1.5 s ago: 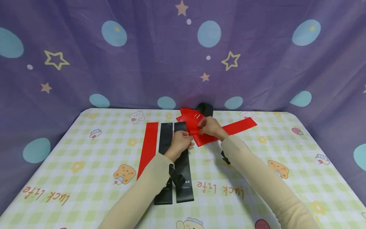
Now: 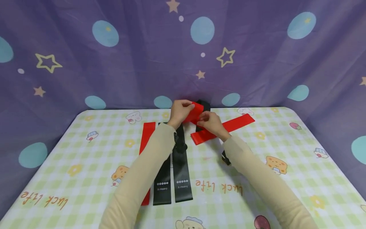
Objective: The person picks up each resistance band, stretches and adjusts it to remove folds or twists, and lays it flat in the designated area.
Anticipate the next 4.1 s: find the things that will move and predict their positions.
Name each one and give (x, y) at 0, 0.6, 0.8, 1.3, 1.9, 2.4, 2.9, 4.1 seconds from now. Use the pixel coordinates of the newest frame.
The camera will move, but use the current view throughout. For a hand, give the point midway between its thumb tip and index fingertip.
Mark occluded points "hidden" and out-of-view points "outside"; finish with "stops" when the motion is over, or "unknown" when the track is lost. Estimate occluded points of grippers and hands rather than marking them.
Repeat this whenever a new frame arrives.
red resistance band: (194, 113) (194, 111) (193, 111) (192, 114) (192, 121) (194, 127) (194, 134) (193, 139)
left hand: (190, 104) (191, 96) (189, 95) (188, 96) (188, 101) (189, 103) (190, 105) (177, 100)
right hand: (194, 120) (191, 113) (190, 113) (188, 116) (188, 126) (190, 138) (190, 153) (199, 173)

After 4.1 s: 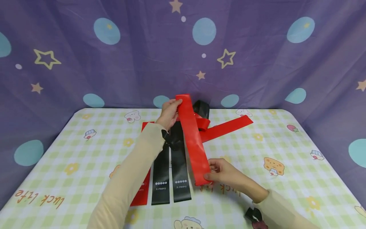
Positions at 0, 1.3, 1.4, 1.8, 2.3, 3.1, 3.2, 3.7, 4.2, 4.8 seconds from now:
red resistance band: (193, 139) (194, 129) (194, 129) (193, 130) (198, 138) (198, 142) (197, 142) (186, 149) (184, 157) (161, 160)
left hand: (177, 100) (156, 109) (155, 111) (152, 122) (158, 141) (158, 150) (155, 147) (140, 135) (144, 125) (140, 118)
right hand: (198, 173) (225, 144) (226, 141) (229, 134) (232, 125) (232, 120) (233, 121) (223, 152) (213, 176) (171, 198)

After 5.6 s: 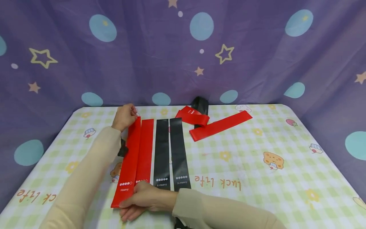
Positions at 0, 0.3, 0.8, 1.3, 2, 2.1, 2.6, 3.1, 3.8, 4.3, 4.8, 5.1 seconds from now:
red resistance band: (130, 159) (124, 160) (118, 160) (121, 159) (122, 153) stops
red resistance band: (221, 125) (221, 125) (221, 125) (221, 125) (221, 125) (221, 125) (221, 125) (222, 124) (225, 121) (229, 119) (219, 122) (220, 123)
left hand: (131, 114) (128, 116) (128, 120) (128, 120) (141, 115) (143, 114) (157, 115) (166, 118) (173, 121) (180, 122) (194, 117) (199, 111)
right hand: (114, 207) (106, 204) (102, 208) (109, 215) (149, 172) (155, 165) (177, 141) (187, 135) (192, 121) (202, 109) stops

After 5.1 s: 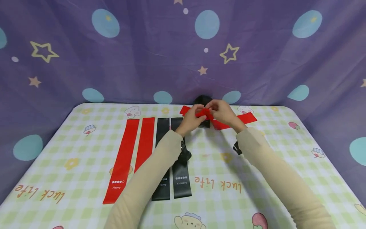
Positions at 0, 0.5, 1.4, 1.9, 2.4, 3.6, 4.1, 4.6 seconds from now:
red resistance band: (223, 125) (221, 126) (212, 118) (217, 110) (216, 117) (207, 120) (199, 116) (195, 122)
left hand: (201, 111) (205, 112) (206, 122) (204, 127) (199, 139) (172, 141) (157, 120) (153, 108)
right hand: (205, 110) (204, 102) (223, 86) (229, 72) (231, 74) (236, 93) (234, 108) (228, 129)

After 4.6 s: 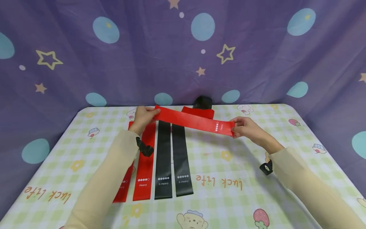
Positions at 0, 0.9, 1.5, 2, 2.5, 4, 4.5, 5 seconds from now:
red resistance band: (194, 122) (196, 133) (198, 145) (195, 152) (195, 150) (198, 153) stops
left hand: (153, 109) (171, 101) (186, 108) (188, 116) (189, 119) (190, 120) (196, 123) (196, 120)
right hand: (227, 127) (212, 161) (201, 178) (194, 187) (197, 190) (206, 172) (208, 140) (204, 127)

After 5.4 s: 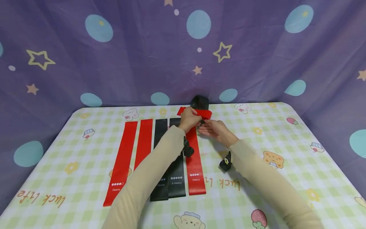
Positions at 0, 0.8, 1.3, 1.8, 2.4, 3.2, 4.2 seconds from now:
black resistance band: (200, 104) (199, 106) (201, 113) (204, 114) (209, 118) (216, 130) (221, 149)
left hand: (194, 115) (193, 115) (194, 116) (195, 122) (199, 134) (208, 157) (218, 183)
right hand: (199, 122) (197, 116) (197, 112) (199, 110) (205, 108) (212, 106) (215, 113)

